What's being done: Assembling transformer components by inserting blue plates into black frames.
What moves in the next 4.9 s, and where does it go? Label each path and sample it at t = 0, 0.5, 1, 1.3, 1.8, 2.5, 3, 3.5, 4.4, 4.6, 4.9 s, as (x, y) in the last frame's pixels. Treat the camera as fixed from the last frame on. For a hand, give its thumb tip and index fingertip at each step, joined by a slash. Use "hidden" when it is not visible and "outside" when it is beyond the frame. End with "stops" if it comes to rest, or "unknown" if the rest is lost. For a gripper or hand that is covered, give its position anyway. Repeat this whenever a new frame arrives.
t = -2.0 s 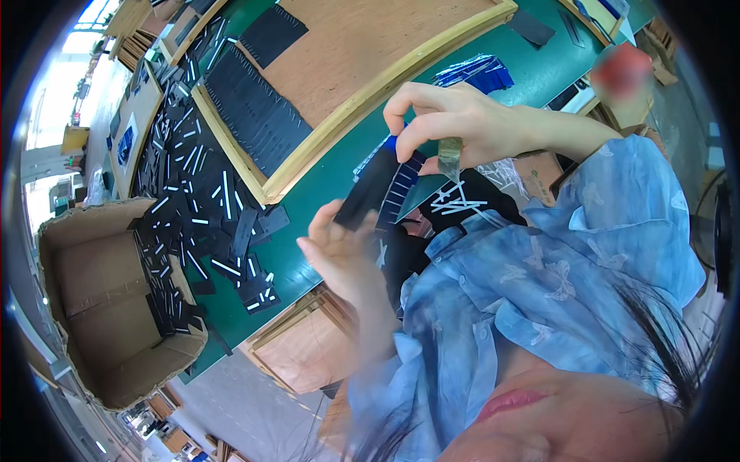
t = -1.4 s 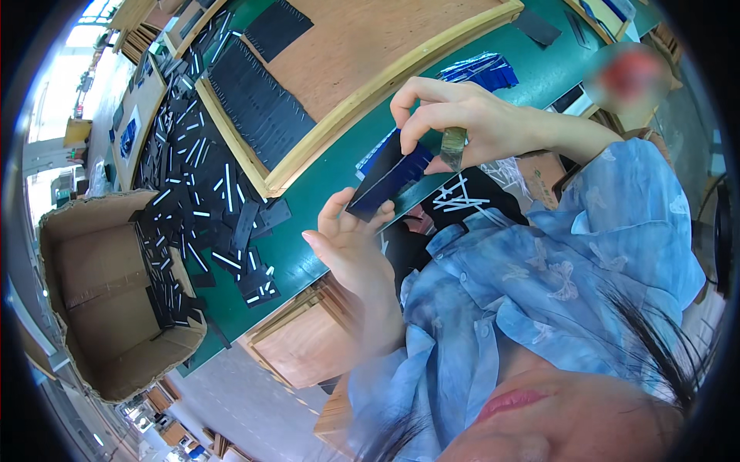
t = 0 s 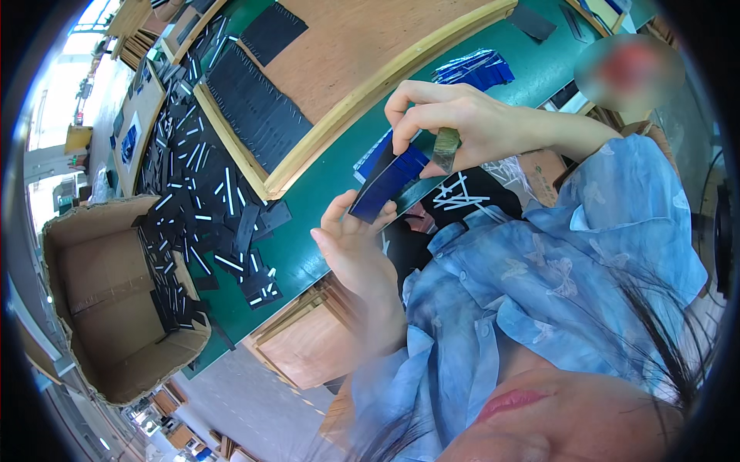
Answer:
greenish metal blade tool: (445, 149) (438, 145) (436, 152) (421, 122) (417, 117) (304, 33) (295, 34) (293, 28) (367, 80) (380, 97) (453, 182)
black rectangular frame piece: (375, 176) (381, 177) (379, 181) (384, 187) (380, 180) (281, 42) (273, 48) hidden hidden hidden hidden
black rectangular frame piece: hidden hidden hidden hidden hidden hidden hidden (238, 246) (339, 206) (352, 209) (316, 213)
left hand: (308, 230)/(349, 193) (341, 204)/(349, 191) (340, 207)/(350, 191) (342, 206)/(346, 193) (330, 203)/(326, 194) (352, 179)/(351, 164) (341, 186)/(345, 170) (253, 239)/(237, 233) (321, 220)/(323, 196) (319, 216)/(324, 195) (291, 242)/(289, 224)
right hand: (432, 170)/(410, 148) (429, 177)/(404, 155) (428, 175)/(405, 156) (413, 170)/(384, 128) (398, 154)/(405, 136) (307, 42)/(297, 32) (296, 43)/(288, 37) (294, 45)/(283, 33) (351, 200)/(327, 172) (375, 198)/(366, 185) (453, 189)/(438, 182)

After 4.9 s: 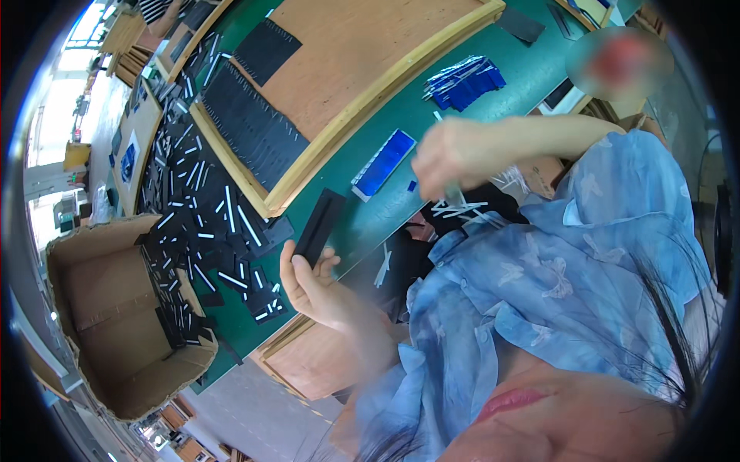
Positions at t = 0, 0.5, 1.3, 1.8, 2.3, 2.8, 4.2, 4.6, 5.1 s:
greenish metal blade tool: (451, 191) (431, 139) (441, 153) (434, 151) (428, 159) hidden (290, 48) (288, 49) (321, 163)
black rectangular frame piece: (318, 228) (324, 224) (362, 190) (375, 189) (370, 197) (374, 199) (272, 70) hidden hidden
shiny blue plate: (385, 163) (387, 163) (379, 195) (383, 193) (376, 200) (378, 200) hidden hidden hidden
left hand: (294, 258)/(291, 239) (291, 262)/(301, 239) (302, 241)/(341, 201) (343, 213)/(349, 198) (335, 217)/(344, 202) (344, 218)/(349, 204) (325, 205)/(327, 188) (238, 208)/(216, 204) (262, 243)/(249, 240)
right hand: (451, 198)/(436, 192) (421, 144)/(399, 132) (423, 172)/(398, 156) (419, 181)/(396, 162) (415, 189)/(393, 167) (380, 199)/(363, 156) (296, 60)/(287, 51) (289, 69)/(281, 57) (305, 193)/(293, 174)

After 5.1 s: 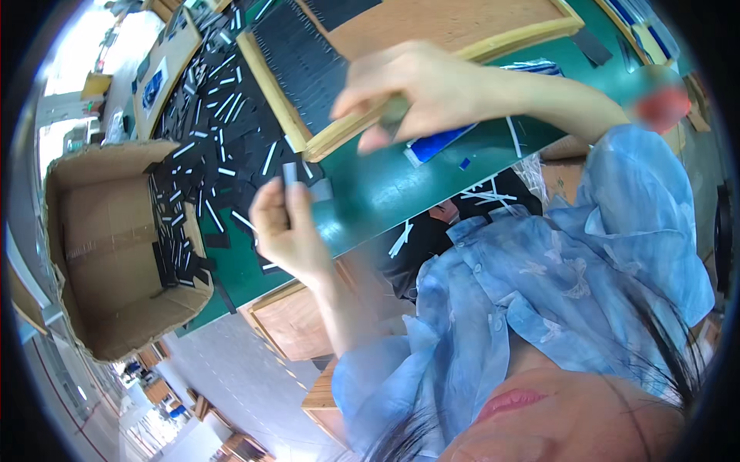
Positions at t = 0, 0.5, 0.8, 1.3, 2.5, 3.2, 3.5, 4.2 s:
greenish metal blade tool: (393, 113) (449, 70) (476, 81) (493, 120) (511, 139) (506, 138) (499, 136) (498, 143)
black rectangular frame piece: (287, 192) (400, 186) (426, 184) (404, 178) (431, 150) (441, 156) stops
shiny blue plate: (441, 141) (441, 141) (441, 141) (441, 141) (442, 161) (445, 162) (437, 166) (439, 165)
thin white backing strip: (290, 177) (397, 188) (421, 179) (443, 213) hidden hidden hidden hidden
left hand: (296, 185)/(281, 179) (380, 187)/(387, 169) (400, 179)/(408, 160) (368, 190)/(378, 178) (356, 182)/(402, 157) (407, 170)/(414, 157) (393, 172)/(404, 160) unknown
right hand: (369, 140)/(358, 117) (413, 182)/(399, 151) (436, 171)/(442, 157) (479, 196)/(472, 187) (489, 154)/(473, 130) (485, 160)/(470, 133) (479, 163)/(465, 139) (479, 163)/(468, 139)

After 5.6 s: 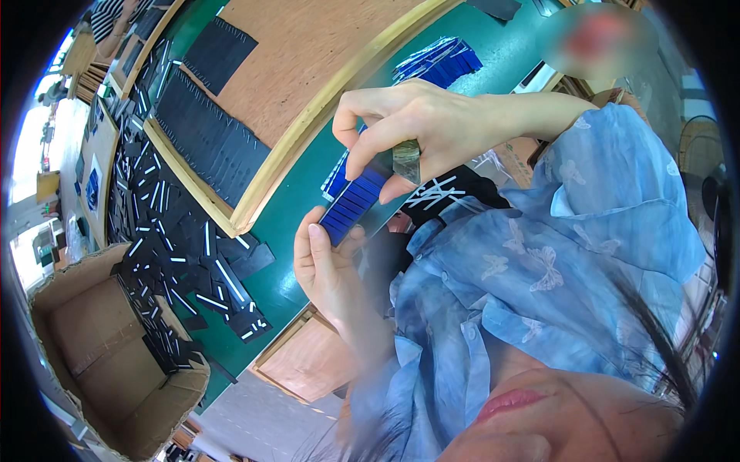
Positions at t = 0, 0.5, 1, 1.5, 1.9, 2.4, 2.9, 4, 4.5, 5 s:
greenish metal blade tool: (407, 161) (408, 163) (406, 163) (405, 162) (375, 129) (384, 136) (272, 73) (267, 104) (299, 194) (395, 152)
black rectangular frame piece: (346, 203) (346, 204) (344, 205) (342, 205) (349, 213) (348, 209) (236, 103) hidden hidden hidden
black rectangular frame piece: hidden hidden hidden hidden hidden hidden hidden (224, 290) (277, 260) (307, 236)
thin white backing strip: hidden hidden hidden hidden hidden hidden hidden (222, 283) (282, 255) hidden
right hand: (392, 195)/(367, 177) (391, 196)/(369, 178) (389, 197)/(365, 179) (386, 199)/(363, 181) (370, 186)/(340, 151) (369, 188)/(367, 164) (268, 114)/(249, 87) (261, 125)/(252, 118) (298, 225)/(281, 197) (411, 230)/(397, 230)

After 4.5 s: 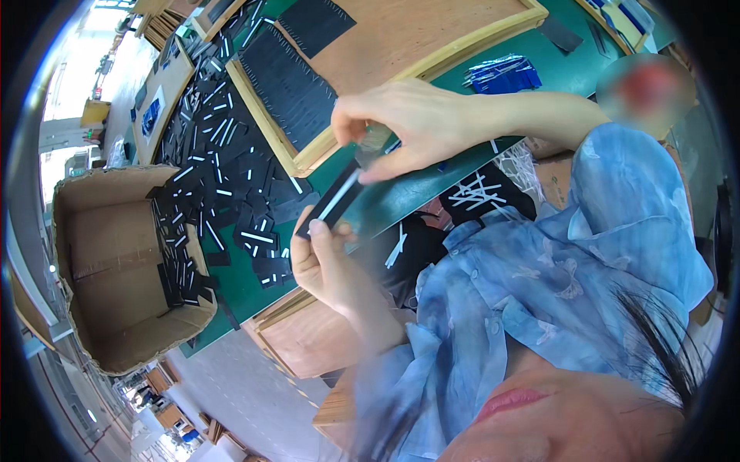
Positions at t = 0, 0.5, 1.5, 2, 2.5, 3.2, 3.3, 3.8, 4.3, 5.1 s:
greenish metal blade tool: (372, 143) (457, 138) (471, 137) (470, 133) (469, 136) (461, 143) (455, 145) (455, 145) (432, 110) (447, 126)
black rectangular frame piece: (332, 200) (362, 192) (389, 166) (398, 161) (399, 161) (404, 164) (401, 167) (397, 170) (408, 170) (410, 152)
shiny blue plate: (420, 138) (420, 138) (415, 167) (410, 167) (411, 168) (408, 170) (403, 174) (401, 177) (409, 176) (412, 158)
left hand: (313, 221)/(312, 207) (323, 214)/(326, 193) (321, 204)/(354, 177) (330, 199)/(373, 171) (330, 199)/(373, 171) (366, 181)/(378, 170) (363, 184)/(377, 172) (357, 185)/(371, 173) (380, 181)/(383, 169) (355, 175)/(390, 160)
right hand: (364, 168)/(355, 142) (456, 210)/(444, 206) (450, 149)/(436, 134) (449, 154)/(434, 133) (449, 159)/(435, 136) (446, 164)/(433, 141) (444, 166)/(431, 142) (441, 169)/(428, 145) (417, 163)/(404, 125) (424, 176)/(394, 145)

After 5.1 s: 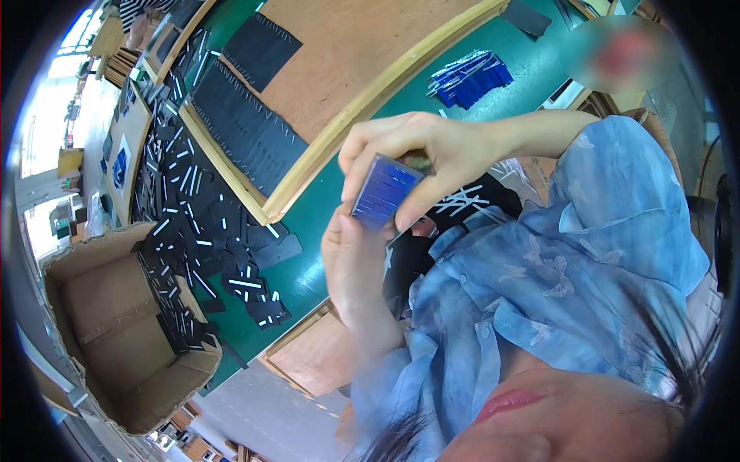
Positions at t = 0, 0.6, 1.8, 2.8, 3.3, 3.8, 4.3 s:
greenish metal blade tool: (416, 158) (285, 53) (386, 235) (433, 154) (425, 134) (445, 168) (443, 161)
black rectangular frame piece: (380, 189) (267, 69) hidden hidden hidden hidden hidden
black rectangular frame piece: hidden hidden (350, 260) (334, 222) (331, 221) (364, 200) (377, 195)
shiny blue plate: hidden (391, 162) (391, 162) (391, 162) (390, 164) (396, 203) (392, 200)
left hand: (328, 220)/(362, 195) (330, 218)/(340, 195) (329, 251)/(327, 220) (302, 253)/(304, 234) (304, 254)/(303, 235) (303, 250)/(332, 214) (311, 248)/(350, 209)
right hand: (399, 217)/(362, 190) (295, 68)/(282, 55) (378, 266)/(337, 258) (442, 228)/(441, 218) (421, 154)/(399, 137) (425, 176)/(409, 172) (427, 179)/(409, 166)

